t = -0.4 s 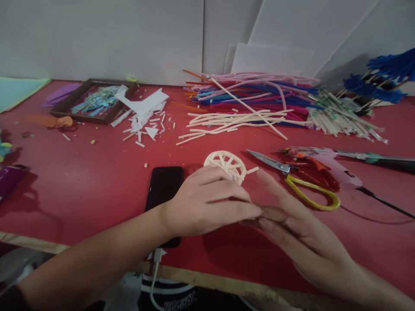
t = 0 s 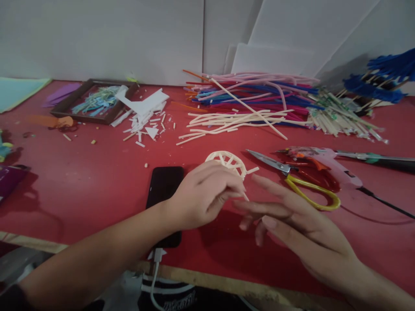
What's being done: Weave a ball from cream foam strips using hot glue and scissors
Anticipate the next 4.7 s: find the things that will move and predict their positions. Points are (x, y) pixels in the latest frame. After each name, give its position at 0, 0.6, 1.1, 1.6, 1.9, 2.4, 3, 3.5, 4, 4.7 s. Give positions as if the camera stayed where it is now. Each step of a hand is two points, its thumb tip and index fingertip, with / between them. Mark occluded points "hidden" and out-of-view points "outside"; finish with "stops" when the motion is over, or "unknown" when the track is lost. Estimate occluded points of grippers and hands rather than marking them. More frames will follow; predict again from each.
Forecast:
woven cream foam ball: (224, 169) (224, 169) (224, 169) (224, 169) (224, 169) (224, 169) (224, 173) (230, 174) (232, 177) (235, 180)
left hand: (240, 191)/(240, 199) (251, 202)/(244, 184) (259, 227)/(272, 220) (251, 225)/(257, 222) (229, 182)/(244, 192) (177, 124)/(158, 96) (238, 188)/(238, 187) (236, 190)/(240, 192) (235, 193)/(240, 196) (236, 196)/(240, 200)
right hand: (264, 215)/(251, 177) (259, 212)/(260, 184) (255, 215)/(271, 155) (257, 217)/(258, 163) (267, 207)/(261, 196) (245, 206)/(252, 197) (253, 203)/(249, 205) (257, 197)/(254, 200) (260, 193)/(255, 195) (259, 192)/(256, 194)

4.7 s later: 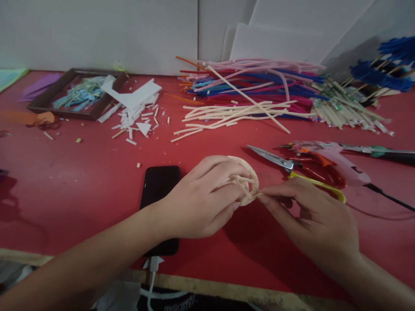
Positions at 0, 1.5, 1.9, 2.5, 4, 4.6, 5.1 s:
woven cream foam ball: (236, 181) (234, 190) (231, 192) (232, 191) (233, 193) stops
left hand: (237, 199)/(242, 202) (239, 205)/(246, 198) (242, 208)/(242, 197) (241, 205)/(241, 198) (241, 207)/(243, 199) (241, 208)/(244, 203) (244, 209)/(245, 203)
right hand: (262, 193)/(258, 195) (265, 192)/(256, 195) (260, 196)/(254, 199) (261, 196)/(252, 192) (263, 196)/(251, 199) (253, 195)/(252, 201) (263, 197)/(253, 200)

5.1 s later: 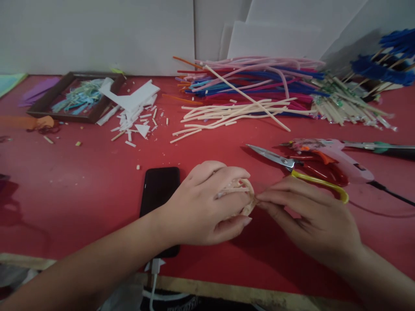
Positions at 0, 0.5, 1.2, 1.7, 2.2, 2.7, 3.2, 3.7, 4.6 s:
left hand: (245, 210)/(246, 203) (245, 212)/(246, 205) (246, 216)/(246, 208) (243, 245)/(233, 153) (247, 238)/(240, 157) (247, 238)/(241, 160) (248, 237)/(240, 164) (250, 233)/(242, 164) (239, 209)/(249, 187)
right hand: (264, 197)/(254, 200) (263, 199)/(255, 203) (260, 199)/(255, 206) (262, 197)/(258, 201) (264, 199)/(263, 207) (262, 199)/(259, 205) (260, 196)/(255, 204) (262, 195)/(255, 199) (254, 204)/(255, 213)

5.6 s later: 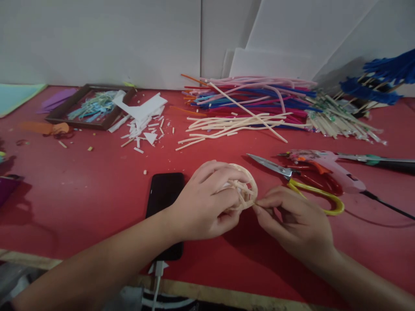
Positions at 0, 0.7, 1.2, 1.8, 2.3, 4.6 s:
woven cream foam ball: (235, 188) (234, 191) (230, 201) (230, 204) (231, 206) (224, 189)
scissors with yellow and red handles: (296, 177) (296, 177) (296, 177) (296, 177) (296, 177) (301, 240)
left hand: (237, 203)/(234, 212) (235, 205)/(237, 212) (243, 222)/(244, 186) (244, 227)/(248, 181) (243, 229)/(253, 189) (235, 226)/(219, 166)
right hand: (258, 203)/(258, 212) (260, 203)/(258, 212) (256, 210)/(255, 220) (256, 205)/(252, 207) (258, 204)/(256, 211) (288, 249)/(280, 248)

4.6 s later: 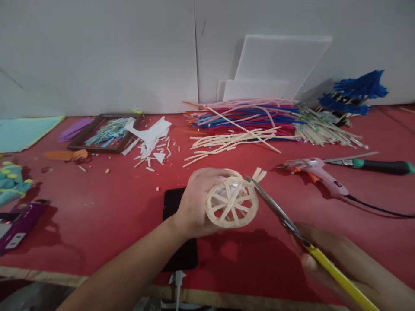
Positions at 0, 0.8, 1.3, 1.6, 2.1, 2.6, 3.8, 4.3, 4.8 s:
woven cream foam ball: (231, 200) (234, 203) (227, 198) (232, 205) (242, 218) (242, 219) (245, 225) (241, 213) (242, 216)
scissors with yellow and red handles: (303, 241) (301, 240) (294, 209) (281, 212) (273, 217) stops
small cream foam offcut: hidden hidden (255, 145) (255, 145) (255, 145) (255, 145) (255, 145) (255, 145) (244, 146)
left hand: (245, 232)/(226, 181) (248, 235)/(233, 183) (240, 229)/(215, 180) unknown
right hand: (292, 250)/(287, 251) (277, 245)/(297, 257) (270, 212)/(301, 224) (278, 214)/(288, 221) (277, 211)/(264, 212) (272, 205)/(273, 217) (264, 218)/(260, 228) (267, 146)/(266, 149) (239, 149)/(235, 142)

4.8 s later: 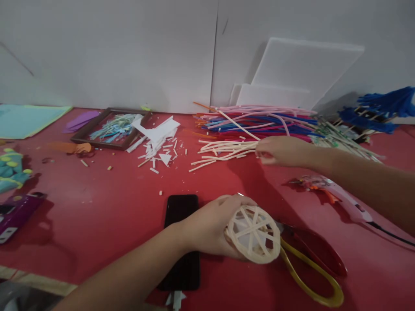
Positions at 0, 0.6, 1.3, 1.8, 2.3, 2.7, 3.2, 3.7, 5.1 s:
woven cream foam ball: (254, 234) (253, 234) (250, 225) (248, 215) (245, 213) (243, 207) (247, 214) (250, 213) (251, 213)
scissors with yellow and red handles: (287, 238) (287, 238) (287, 238) (299, 236) (312, 234) (325, 231) stops
small cream foam offcut: (258, 155) (240, 153) (189, 123) stops
left hand: (271, 279)/(267, 222) (271, 277)/(265, 222) (253, 262)/(253, 186) (245, 242)/(250, 188) (259, 248)/(242, 182) (256, 241)/(237, 178) (248, 232)/(253, 228) (252, 232)/(254, 231) (248, 229)/(253, 233)
right hand: (250, 157)/(246, 149) (234, 165)/(231, 157) (212, 134)/(211, 130) unknown

